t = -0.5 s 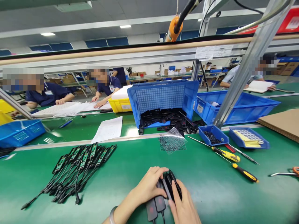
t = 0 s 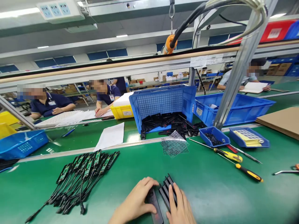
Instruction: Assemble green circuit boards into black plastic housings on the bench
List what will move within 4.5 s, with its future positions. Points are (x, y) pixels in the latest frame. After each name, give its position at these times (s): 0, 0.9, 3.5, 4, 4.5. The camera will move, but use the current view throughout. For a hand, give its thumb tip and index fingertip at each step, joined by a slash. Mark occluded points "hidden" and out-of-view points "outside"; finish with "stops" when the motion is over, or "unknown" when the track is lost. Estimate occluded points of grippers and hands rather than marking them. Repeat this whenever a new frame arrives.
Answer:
bunch of black cabled controllers: (164, 196) (170, 204) hidden hidden hidden
left hand: (159, 212)/(160, 186) (164, 218)/(157, 194) (152, 173)/(157, 165) unknown
right hand: (167, 205)/(170, 186) (175, 217)/(170, 188) (224, 146)/(216, 139) (169, 126)/(171, 122) (156, 128)/(157, 125)

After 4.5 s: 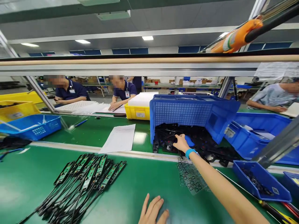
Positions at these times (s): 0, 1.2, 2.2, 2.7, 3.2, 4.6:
black plastic housing: hidden hidden outside outside (133, 221) outside
left hand: (163, 218)/(167, 212) (158, 179)/(152, 157) outside/(145, 222) (157, 167)/(149, 156) (132, 218)/(134, 208) outside/(165, 207)
right hand: (173, 142)/(174, 138) (151, 176)/(151, 157) outside/(160, 205) unknown

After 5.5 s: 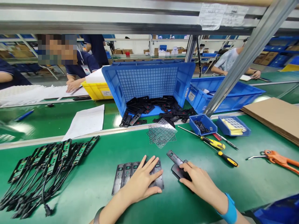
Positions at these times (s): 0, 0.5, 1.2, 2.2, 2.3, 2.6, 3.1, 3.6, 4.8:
black plastic housing: hidden hidden hidden hidden hidden hidden hidden (124, 118) (101, 180)
black plastic housing: (159, 175) (153, 177) stops
black plastic housing: hidden (175, 157) (166, 167) (166, 173) (166, 172) (157, 172) (155, 174) stops
black plastic housing: hidden (197, 169) (180, 171) (172, 163) (172, 163) (165, 168) (162, 170) stops
black plastic housing: hidden (186, 177) (190, 181) (181, 164) (182, 166) (172, 166) (169, 169) stops
black plastic housing: hidden hidden (195, 153) (188, 162) (189, 165) (179, 168) hidden hidden (175, 166)
left hand: (162, 191)/(165, 170) (170, 157)/(175, 152) (165, 159)/(171, 155) (174, 192)/(171, 159) (175, 195)/(172, 158) (166, 187)/(163, 156) (133, 147)/(133, 136) (119, 123)/(120, 118) (98, 170)/(98, 168)
right hand: (183, 179)/(179, 169) (208, 172)/(193, 168) (190, 173)/(180, 163) (189, 171)/(185, 163) (182, 180)/(178, 159) (175, 183)/(167, 153) (163, 150)/(157, 142) (134, 122)/(132, 118) (132, 119)/(133, 116)

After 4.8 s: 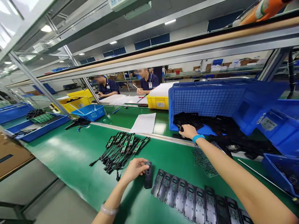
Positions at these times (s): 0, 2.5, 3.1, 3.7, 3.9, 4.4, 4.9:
black plastic housing: (148, 175) hidden hidden (149, 183) stops
black plastic housing: (181, 195) hidden hidden hidden (181, 185) (181, 188) (181, 192)

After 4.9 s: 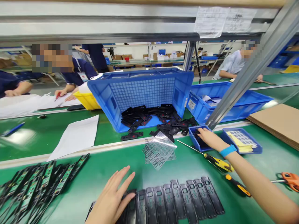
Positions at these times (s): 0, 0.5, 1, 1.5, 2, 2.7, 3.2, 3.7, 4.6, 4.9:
black plastic housing: (126, 221) outside stops
handful of small black buttons: (199, 134) (131, 167) (130, 172) stops
left hand: (132, 194)/(136, 175) (110, 192)/(115, 178) (101, 179)/(108, 174) (108, 187)/(109, 184) (68, 218)/(81, 209) (89, 223)/(93, 220) outside/(98, 218) (100, 205)/(109, 198) outside/(100, 216) (99, 221)/(107, 217)
right hand: (198, 134)/(197, 132) (133, 171)/(134, 169) (127, 165)/(126, 168) (110, 173)/(108, 175) (101, 214)/(99, 221) (105, 209)/(107, 213) (115, 175)/(113, 177) (111, 195)/(113, 196) (123, 193)/(123, 194) (124, 178)/(123, 178)

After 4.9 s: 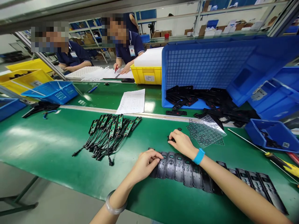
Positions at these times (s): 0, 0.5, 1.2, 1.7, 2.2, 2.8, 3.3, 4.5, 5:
left hand: (159, 159)/(163, 160) (163, 160)/(166, 162) (168, 165)/(171, 164) (166, 138)/(170, 138) (172, 138)/(174, 139) (185, 154)/(189, 155) (186, 168)/(190, 169) (180, 147)/(181, 146) (176, 144)/(179, 142)
right hand: (171, 141)/(170, 141) (183, 152)/(181, 156) (181, 161)/(180, 166) (175, 141)/(175, 140) (193, 156)/(193, 157) (198, 166)/(197, 170) (191, 153)/(190, 152) (207, 169)/(204, 173) (183, 146)/(184, 145)

